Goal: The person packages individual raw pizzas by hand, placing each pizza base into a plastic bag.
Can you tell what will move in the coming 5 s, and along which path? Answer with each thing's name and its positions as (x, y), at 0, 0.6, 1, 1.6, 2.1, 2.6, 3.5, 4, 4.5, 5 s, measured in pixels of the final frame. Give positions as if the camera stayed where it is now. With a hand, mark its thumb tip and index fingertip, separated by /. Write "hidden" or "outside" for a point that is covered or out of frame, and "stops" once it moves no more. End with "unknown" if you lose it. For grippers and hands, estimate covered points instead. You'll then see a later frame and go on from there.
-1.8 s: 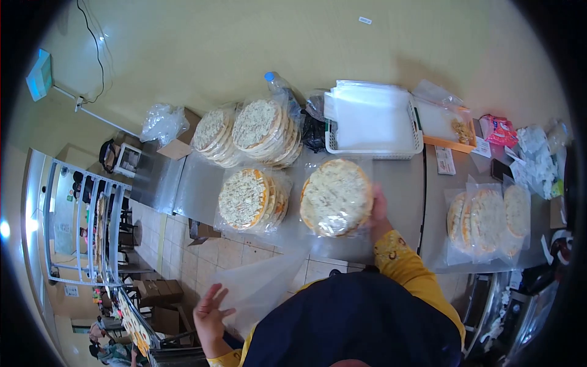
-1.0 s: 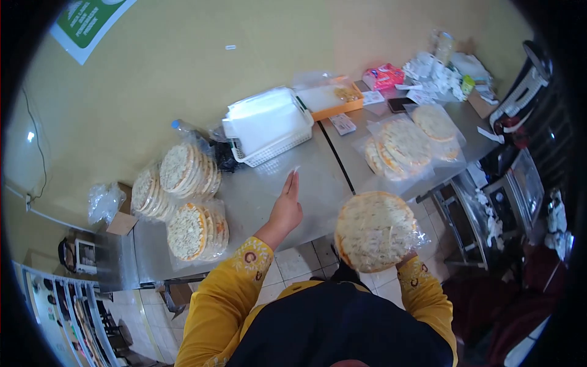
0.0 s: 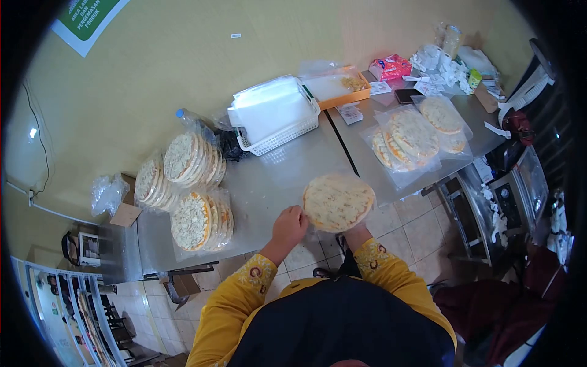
raw cheese pizza: (338, 203) (309, 195) (311, 208) (443, 95) (441, 107) (438, 103) stops
clear plastic bag: (326, 197) (304, 196) (308, 210) (442, 96) (444, 108) (439, 104) stops
clear plastic bag: hidden hidden hidden hidden (269, 114) (269, 104) (253, 271) (248, 318) (238, 326) (233, 326)
left hand: (303, 217)/(300, 216) (314, 233)/(312, 233) (336, 249)/(335, 245) (311, 118)/(306, 110) (253, 134)/(242, 135) (242, 116)/(243, 116) (240, 296)/(240, 293) (236, 332)/(225, 328) (231, 341)/(226, 337) (225, 344)/(218, 333)
right hand: (359, 192)/(338, 184) (329, 197)/(316, 187) (335, 199)/(319, 198) (464, 112)/(454, 106) (466, 128)/(460, 128) (478, 117)/(482, 114) (261, 229)/(258, 230) (253, 324)/(251, 313) (230, 321)/(233, 309) (227, 326)/(229, 312)

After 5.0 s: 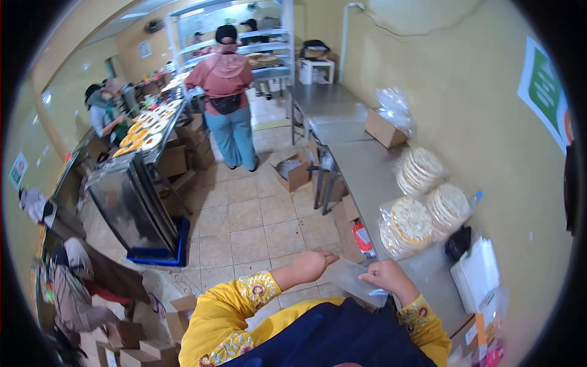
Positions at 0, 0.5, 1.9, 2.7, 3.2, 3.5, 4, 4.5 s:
clear plastic bag: (355, 280) (358, 289) (329, 293) (330, 296) (408, 281) (460, 288) (454, 301) (444, 304)
left hand: (322, 265)/(334, 258) (335, 272)/(351, 273) (305, 298)/(311, 284) (312, 287)/(328, 272) (406, 266)/(430, 247) (456, 278)/(477, 268) (447, 300)/(458, 300) (432, 299)/(446, 303)
right hand: (362, 278)/(373, 279) (378, 292)/(382, 287) (430, 233)/(429, 230) unknown

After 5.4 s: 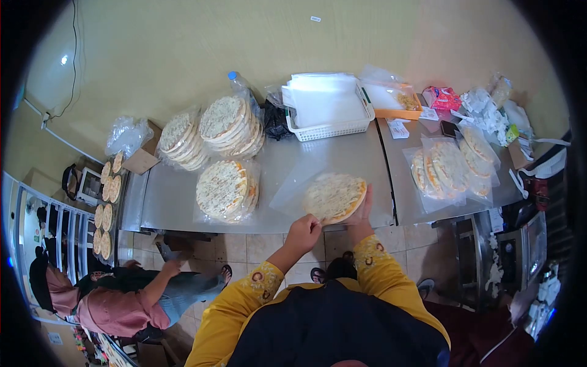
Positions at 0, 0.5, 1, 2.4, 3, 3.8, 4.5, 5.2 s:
raw cheese pizza: (334, 198) (316, 204) (391, 182) stops
clear plastic bag: (312, 191) (317, 204) (390, 183) stops
clear plastic bag: hidden hidden hidden (337, 123) (297, 221) (299, 242) (269, 256) (246, 253)
left hand: (320, 226)/(316, 226) (337, 245)/(334, 244) (356, 224)/(358, 220) (333, 161)/(318, 123) (271, 204)/(271, 203) (273, 241)/(276, 240) (254, 264)/(260, 244) (230, 270)/(230, 253)
right hand: (365, 185)/(345, 177) (342, 200)/(330, 195) (417, 209)/(424, 205) (339, 146)/(342, 144) (313, 209)/(316, 209) (304, 257)/(325, 249) (281, 261)/(276, 254) (262, 263)/(261, 252)

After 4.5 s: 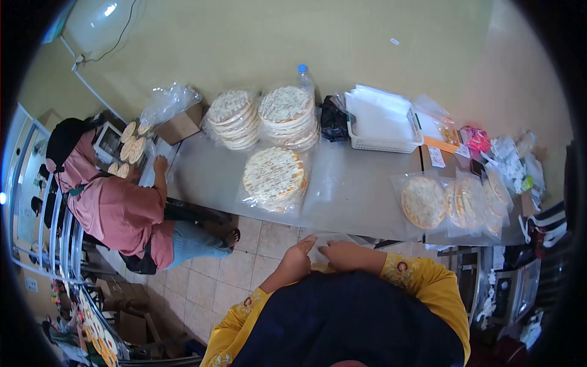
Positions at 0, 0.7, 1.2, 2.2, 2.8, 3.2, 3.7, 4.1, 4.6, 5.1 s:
raw cheese pizza: (273, 174) (273, 174) (272, 174) hidden hidden hidden (403, 234) (409, 213) (399, 199) (373, 198)
clear plastic bag: (321, 250) (296, 243) (290, 259) (286, 260) (304, 240) (374, 196) (398, 178) (399, 183) (382, 186) (369, 194)
left hand: (305, 255)/(316, 237) (273, 258)/(278, 241) (257, 272)/(262, 255) (256, 274)/(262, 256) (274, 267)/(281, 234) (361, 190)/(366, 159) (394, 193)/(404, 173) (389, 201)/(400, 189) (385, 215)/(380, 215) (378, 232)/(374, 231)
right hand: (331, 256)/(325, 249) (307, 255)/(306, 245) (292, 175)/(299, 174) unknown

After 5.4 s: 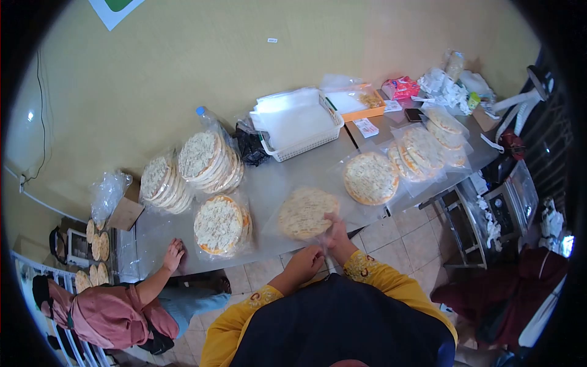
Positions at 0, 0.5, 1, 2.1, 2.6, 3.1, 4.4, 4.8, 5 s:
raw cheese pizza: (308, 214) (369, 176) stops
clear plastic bag: (305, 216) (366, 176) stops
clear plastic bag: hidden hidden (300, 112) (308, 169) (312, 222) hidden (282, 285) (263, 288) (257, 294)
left hand: (322, 258)/(322, 255) (301, 259)/(302, 254) (288, 227)/(290, 226) (320, 172)/(305, 155) (296, 239)/(293, 229) unknown
right hand: (325, 215)/(316, 207) (391, 194)/(388, 190) (327, 125)/(325, 119) (299, 160)/(299, 158) (330, 237)/(330, 236) unknown

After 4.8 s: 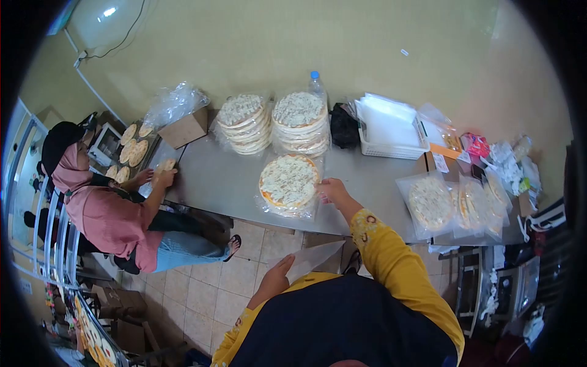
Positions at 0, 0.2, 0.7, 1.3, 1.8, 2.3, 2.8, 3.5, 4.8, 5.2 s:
raw cheese pizza: (290, 181) (289, 182) (314, 180) hidden hidden hidden hidden (380, 215) (443, 178) (443, 178)
clear plastic bag: (314, 258) (304, 260) (321, 249) (364, 201) (400, 173) (400, 203) (401, 210) (388, 214) (442, 176) (442, 176)
left hand: (283, 278)/(293, 256) (276, 287)/(282, 266) (289, 283)/(294, 258) (309, 236)/(327, 205) (364, 195)/(380, 174) (361, 214)/(381, 201) (362, 217)/(361, 213) (366, 239)/(361, 239) (357, 226)/(357, 225) (353, 224)/(353, 221)
right hand: (314, 185)/(318, 186) (303, 179)/(311, 180) (337, 172)/(327, 168) unknown

